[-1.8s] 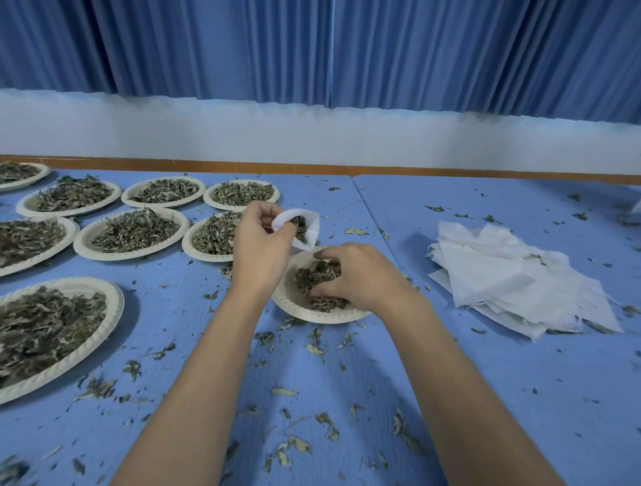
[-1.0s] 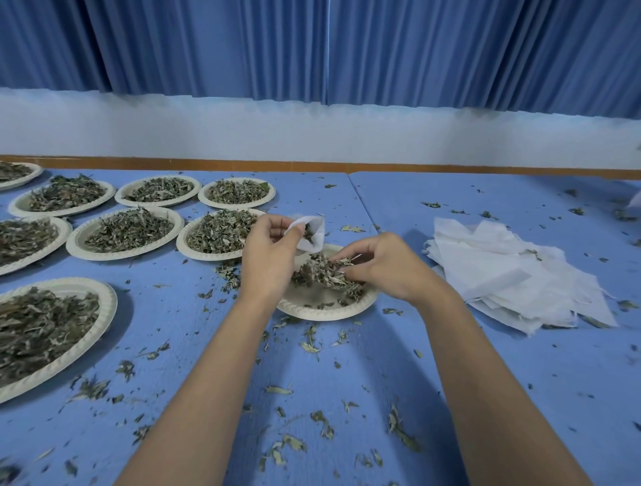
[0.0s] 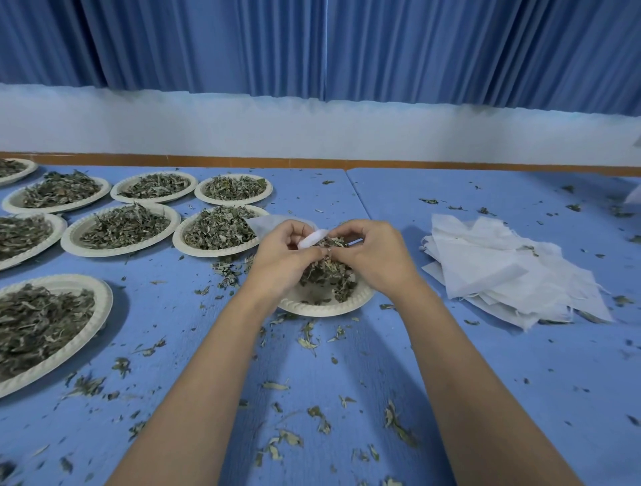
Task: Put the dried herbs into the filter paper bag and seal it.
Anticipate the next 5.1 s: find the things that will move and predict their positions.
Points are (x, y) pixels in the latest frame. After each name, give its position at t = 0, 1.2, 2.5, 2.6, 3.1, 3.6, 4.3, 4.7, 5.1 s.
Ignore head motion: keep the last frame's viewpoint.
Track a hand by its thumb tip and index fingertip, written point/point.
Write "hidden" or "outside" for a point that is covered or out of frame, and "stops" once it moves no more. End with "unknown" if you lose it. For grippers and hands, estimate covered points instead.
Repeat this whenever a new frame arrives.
white filter paper bag: (292, 229) (299, 227) (315, 228) (317, 226) (314, 229) (307, 234) (316, 230) (322, 233) (309, 244)
bunch of dried herbs: (329, 265) (325, 268) (317, 263) (317, 262) (317, 259) (315, 267) (318, 262) (324, 259) (316, 275)
left hand: (327, 250)/(318, 238) (334, 256)/(315, 241) (311, 233)/(302, 232) (310, 233)/(307, 230) (325, 250)/(306, 236) (298, 241)/(296, 235) (314, 231)/(307, 223) (334, 264)/(319, 232) (297, 242)/(295, 235)
right hand: (324, 248)/(325, 237) (342, 232)/(338, 224) (329, 236)/(327, 238) (335, 233)/(333, 235) (331, 236)/(329, 238) (322, 243)/(320, 248) (334, 228)/(332, 231) (340, 227)/(338, 231) (321, 237)/(321, 243)

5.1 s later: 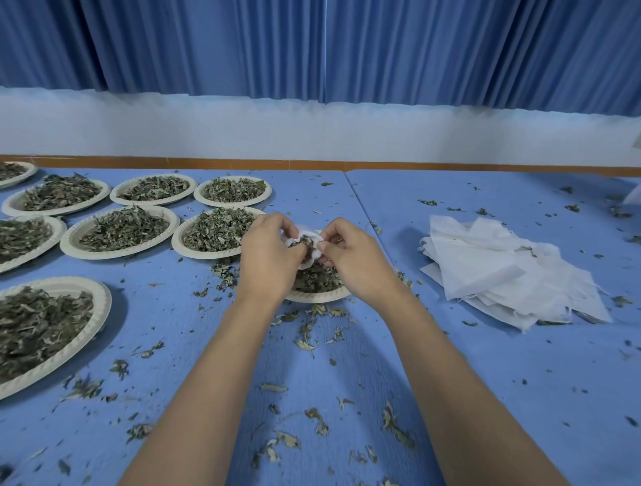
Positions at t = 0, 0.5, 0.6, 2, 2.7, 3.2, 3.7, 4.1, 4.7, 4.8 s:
white filter paper bag: (307, 246) (308, 242) (311, 242) (292, 214) (294, 225) (291, 225) (292, 225) (293, 225) (285, 220) (286, 222)
bunch of dried herbs: (317, 278) (317, 278) (317, 278) (324, 297) (312, 284) (303, 276) (296, 279) (293, 271) (302, 263) (302, 266)
left hand: (295, 244)/(294, 237) (310, 243)/(297, 236) (314, 241)/(299, 234) (282, 197)/(273, 195) (285, 208)/(277, 208) (280, 210)/(273, 208) (280, 213)/(272, 210) (280, 213)/(272, 210) (272, 208)/(262, 203) (272, 209)/(262, 205)
right hand: (319, 239)/(319, 245) (326, 234)/(324, 237) (329, 232)/(327, 233) (302, 282)/(295, 249) (311, 274)/(312, 244) (307, 285)/(318, 245) (304, 266)/(313, 292) (295, 282)/(289, 297) (291, 285)/(283, 271) (296, 284)/(286, 279)

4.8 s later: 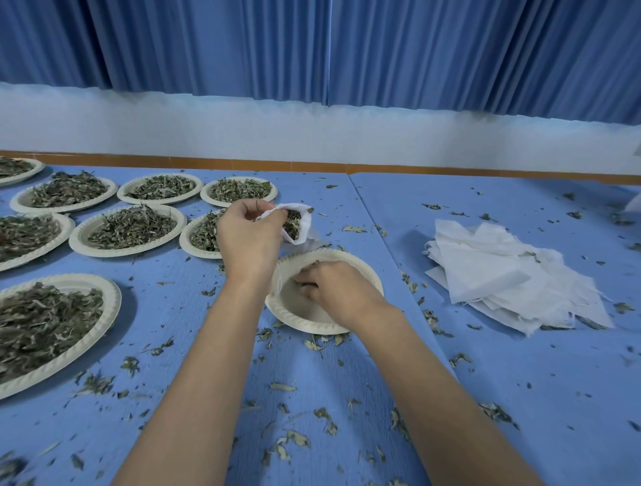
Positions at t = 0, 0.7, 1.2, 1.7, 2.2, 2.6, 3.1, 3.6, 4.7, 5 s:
white filter paper bag: (295, 223) (301, 227) (299, 228) (311, 230) (298, 237) (292, 237) (291, 231) (308, 231) (318, 238) (319, 238)
bunch of dried herbs: (309, 267) (307, 286) (341, 258) (346, 260) (336, 254) (334, 252) (326, 247) (320, 243) stops
left hand: (282, 210)/(273, 206) (291, 213)/(283, 214) (308, 228)/(303, 230) (331, 246)/(333, 241) (354, 262)/(332, 238) (347, 258)/(321, 236) (325, 250)/(321, 244) (324, 244)/(316, 239) (321, 250)/(315, 234) (327, 253)/(318, 237)
right hand: (303, 285)/(292, 279) (324, 285)/(313, 285) (327, 249)/(327, 243) (337, 241)/(338, 239) (341, 247)/(333, 242) (339, 237)/(326, 249) (342, 249)/(335, 246) (335, 234)/(328, 235) (337, 240)/(329, 240) (340, 240)/(331, 240)

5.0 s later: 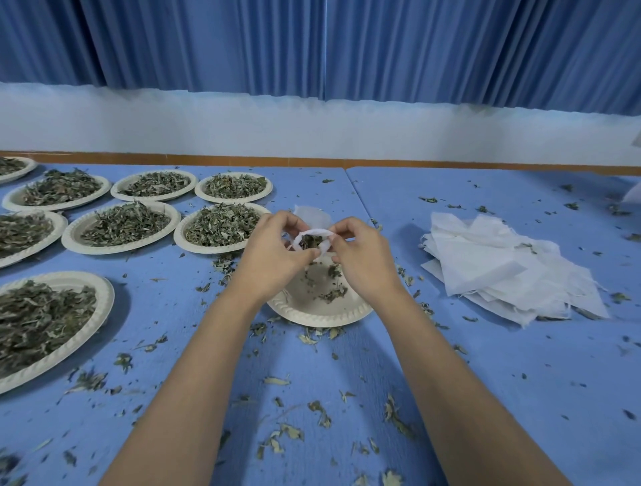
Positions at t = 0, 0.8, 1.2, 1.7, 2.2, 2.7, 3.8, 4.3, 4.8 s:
white filter paper bag: (312, 231) (302, 227) (302, 225) (300, 225) (304, 225) (313, 227) (298, 223) (294, 221) (313, 224)
bunch of dried herbs: (311, 241) (298, 230) (299, 228) (297, 228) (301, 229) (313, 232) hidden (297, 225) (313, 247)
left hand: (321, 247)/(311, 230) (285, 220)/(282, 218) (285, 220)/(280, 217) (284, 221)/(278, 217) (287, 223)/(283, 220) (302, 220)/(297, 219) (331, 238)/(313, 233) (292, 225)/(280, 223) (311, 237)/(295, 238)
right hand: (334, 234)/(325, 234) (331, 284)/(315, 284) (326, 261)/(312, 262) (323, 290)/(292, 285) (334, 286)/(315, 291) (324, 248)/(320, 243) (325, 240)/(310, 248) (338, 206)/(327, 199) (320, 240)/(324, 235)

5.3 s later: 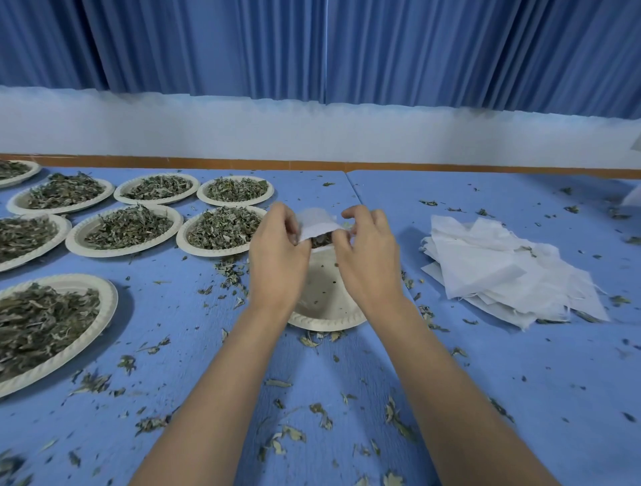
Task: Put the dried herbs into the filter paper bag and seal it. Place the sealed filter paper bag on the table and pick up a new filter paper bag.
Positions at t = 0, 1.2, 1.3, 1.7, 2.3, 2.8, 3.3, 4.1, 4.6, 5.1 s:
white filter paper bag: (317, 224) (350, 203) stops
white filter paper bag: hidden hidden hidden hidden hidden (459, 256) (357, 190) (310, 227) (330, 217) (324, 228)
white filter paper bag: hidden hidden hidden hidden hidden hidden (365, 208) (444, 258) stops
bunch of dried herbs: (322, 240) (350, 213) (355, 220) stops
left hand: (297, 241)/(297, 231) (330, 220)/(339, 206) (330, 233)/(347, 214) (339, 219)/(351, 205) (406, 235)/(423, 233) (401, 237)/(422, 236) (347, 199)/(328, 173) (281, 207)/(279, 203) (323, 224)/(312, 201) (319, 223)/(316, 222)
right hand: (345, 227)/(342, 210) (364, 214)/(351, 197) (364, 217)/(354, 199) (374, 219)/(380, 209) (456, 230)/(444, 247) (461, 220)/(457, 223) (383, 178)/(401, 196) (372, 221)/(362, 223) (345, 227)/(350, 203) (344, 228)/(332, 219)

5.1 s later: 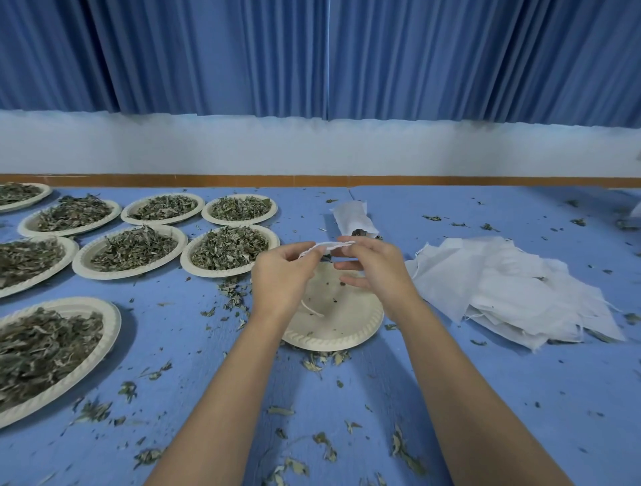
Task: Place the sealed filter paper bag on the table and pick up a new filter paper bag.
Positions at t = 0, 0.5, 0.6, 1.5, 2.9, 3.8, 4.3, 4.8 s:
white filter paper bag: (327, 248) (321, 254) (320, 258) (305, 231) (316, 254) (191, 216) (185, 215) (221, 241)
paper plate of dried herbs: (229, 250) (229, 250) (229, 250) (229, 250) (229, 250) (234, 249) (239, 240) (312, 275)
left hand: (321, 244)/(319, 243) (312, 252)/(310, 255) (306, 263)/(304, 254) (317, 245)/(314, 256) (292, 252)/(292, 240) (170, 233)/(172, 230) (165, 239)/(184, 245) (205, 265)/(227, 268)
right hand: (347, 248)/(335, 239) (341, 243)/(334, 248) (335, 259)/(329, 248) (344, 249)/(351, 251) (337, 256)/(327, 236) (273, 237)/(276, 241) (282, 243)/(292, 244) (360, 269)/(371, 263)

